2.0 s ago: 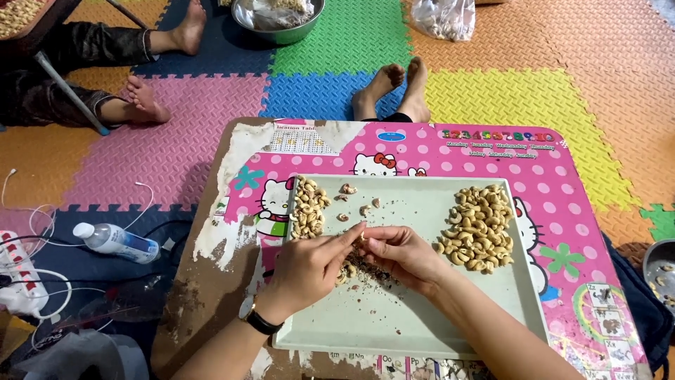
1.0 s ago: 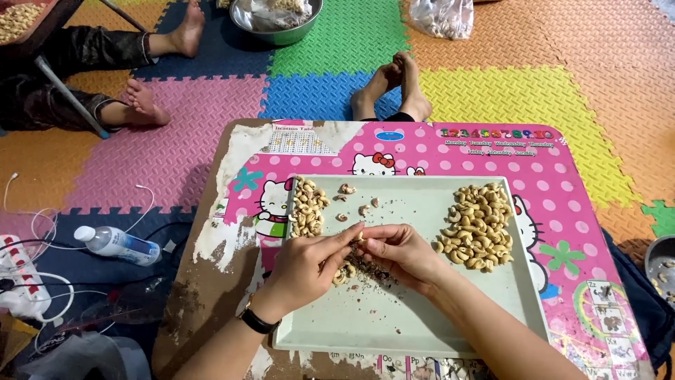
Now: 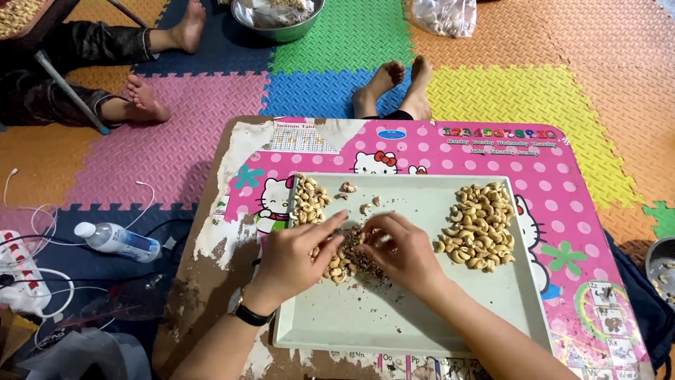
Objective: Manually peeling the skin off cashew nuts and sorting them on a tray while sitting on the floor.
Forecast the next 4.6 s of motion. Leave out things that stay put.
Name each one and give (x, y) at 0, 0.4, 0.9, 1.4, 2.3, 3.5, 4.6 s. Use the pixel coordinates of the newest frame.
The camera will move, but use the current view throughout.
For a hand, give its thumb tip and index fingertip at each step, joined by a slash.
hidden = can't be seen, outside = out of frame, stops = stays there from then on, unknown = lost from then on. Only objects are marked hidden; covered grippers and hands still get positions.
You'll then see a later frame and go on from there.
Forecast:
small dark peeling knife: (314, 251) (296, 224) (306, 226) (311, 225) (327, 246) hidden hidden
left hand: (334, 236)/(347, 217) (313, 216)/(309, 216) (320, 222)/(319, 216) (323, 226)/(324, 220) (345, 243)/(348, 208) (345, 246)/(359, 224) (344, 247)/(360, 233)
right hand: (363, 246)/(364, 230) (361, 250)/(358, 240) (357, 250)/(353, 235) (449, 240)/(445, 212) (367, 239)/(360, 224) (363, 245)/(360, 231) (358, 253)/(359, 233)

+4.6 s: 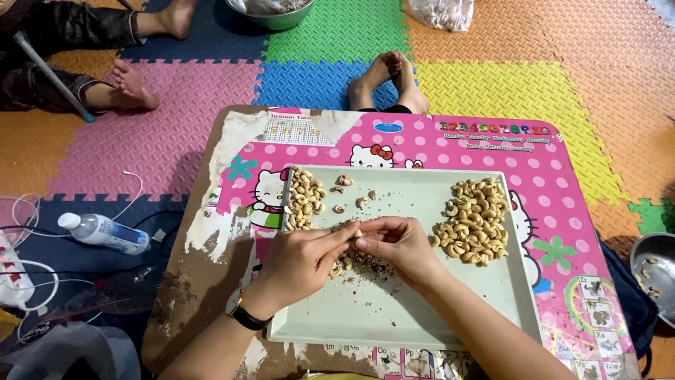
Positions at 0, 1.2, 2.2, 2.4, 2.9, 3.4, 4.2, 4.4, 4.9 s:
right hand: (357, 248)/(358, 228) (358, 250)/(361, 229) (359, 243)/(363, 229) (358, 243)/(364, 229) (358, 245)/(364, 231) (361, 242)/(364, 229) (368, 233)/(363, 228) (369, 233)/(364, 228) (362, 238)/(364, 223)

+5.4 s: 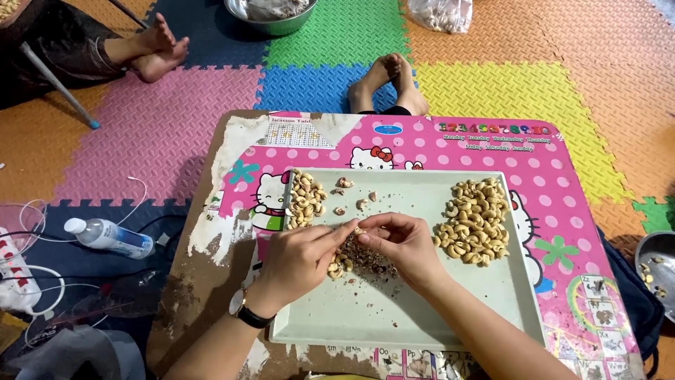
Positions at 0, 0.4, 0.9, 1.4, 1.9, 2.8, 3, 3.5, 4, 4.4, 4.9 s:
right hand: (359, 242)/(362, 226) (362, 238)/(361, 217) (362, 247)/(364, 225) (362, 242)/(362, 225) (371, 230)/(362, 217) (372, 228)/(362, 229) (372, 227)/(362, 232) (371, 231)/(357, 227) (371, 243)/(363, 223) (369, 243)/(365, 224) (370, 238)/(360, 221)

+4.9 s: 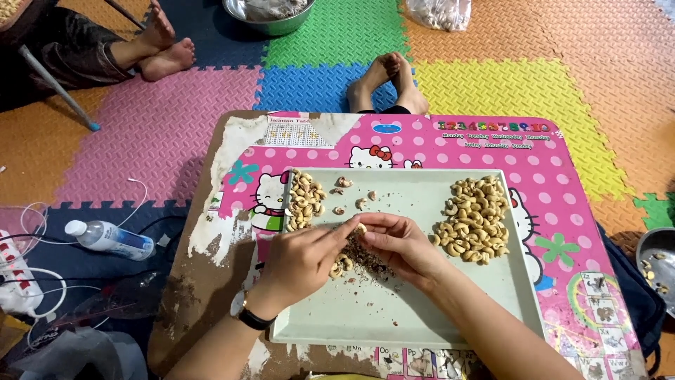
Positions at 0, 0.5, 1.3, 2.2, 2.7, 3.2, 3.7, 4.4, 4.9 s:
small dark peeling knife: hidden hidden hidden hidden hidden hidden hidden (308, 239) (301, 226)
cashew nut: (361, 229) (361, 231) (362, 231) (359, 231) (359, 234) (359, 234) (355, 234) (343, 245) hidden
left hand: (342, 238)/(359, 221) (344, 242)/(361, 222) (347, 243)/(365, 222) (348, 243)/(361, 222) (345, 242)/(361, 227) (342, 240)/(360, 226) (339, 239)/(358, 223) (335, 234)/(336, 250) (315, 218)/(309, 222)
right hand: (369, 237)/(360, 220) (358, 247)/(361, 224) (356, 248)/(359, 230) (362, 242)/(366, 236) (363, 241)/(366, 240) (363, 242)/(368, 240) (364, 240)/(362, 241) (346, 250)/(347, 243) (455, 235)/(449, 227)

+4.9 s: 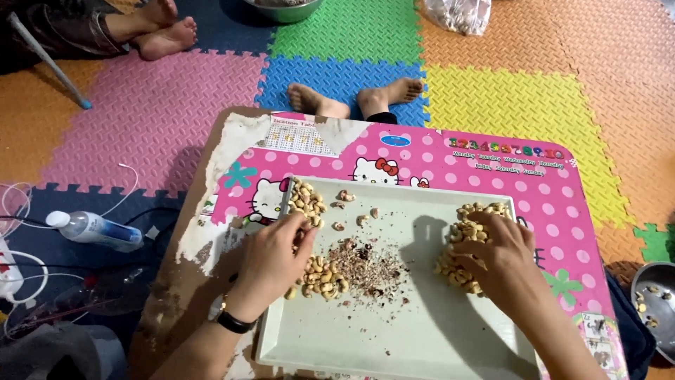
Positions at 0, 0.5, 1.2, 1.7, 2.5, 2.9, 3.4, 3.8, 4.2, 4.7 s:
small dark peeling knife: (298, 237) hidden hidden hidden (327, 245) (329, 251) (331, 262) (333, 262) hidden hidden
cashew nut: hidden hidden hidden (404, 244) (384, 243) (384, 247) (375, 244) stops
left hand: (314, 230)/(307, 234) (294, 211)/(291, 191) (304, 243)/(308, 219) (315, 234)/(313, 229) (332, 247)/(336, 240) (347, 243)/(361, 228) (353, 255)/(375, 223) stops
right hand: (459, 259)/(453, 250) (337, 211)/(330, 210) (331, 211)/(316, 197) (399, 254)/(397, 245) (392, 255)/(382, 237) (391, 260)/(384, 240) (381, 261)/(376, 238) stops

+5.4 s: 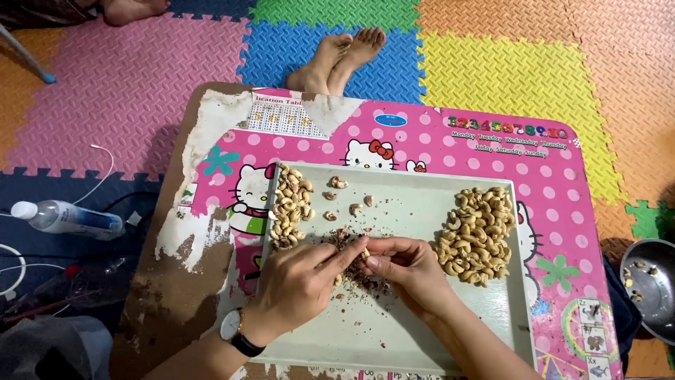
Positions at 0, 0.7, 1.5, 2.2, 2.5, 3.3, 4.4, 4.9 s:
small dark peeling knife: hidden hidden hidden hidden hidden (331, 259) (293, 243) (299, 218)
cashew nut: (365, 254) (362, 254) (364, 256) (362, 254) (362, 256) (360, 258) (385, 232) hidden
left hand: (334, 258)/(364, 237) (329, 258)/(365, 237) (338, 265)/(365, 236) (336, 262)/(364, 236) (328, 263)/(364, 239) (332, 253)/(364, 239) (314, 223)/(322, 204) (309, 223)/(304, 211)
right hand: (372, 264)/(366, 247) (372, 262)/(363, 247) (371, 263)/(361, 248) (369, 265)/(362, 248) (367, 267)/(364, 250) (370, 264)/(359, 250) (385, 246)/(380, 230) (455, 238)/(447, 223)

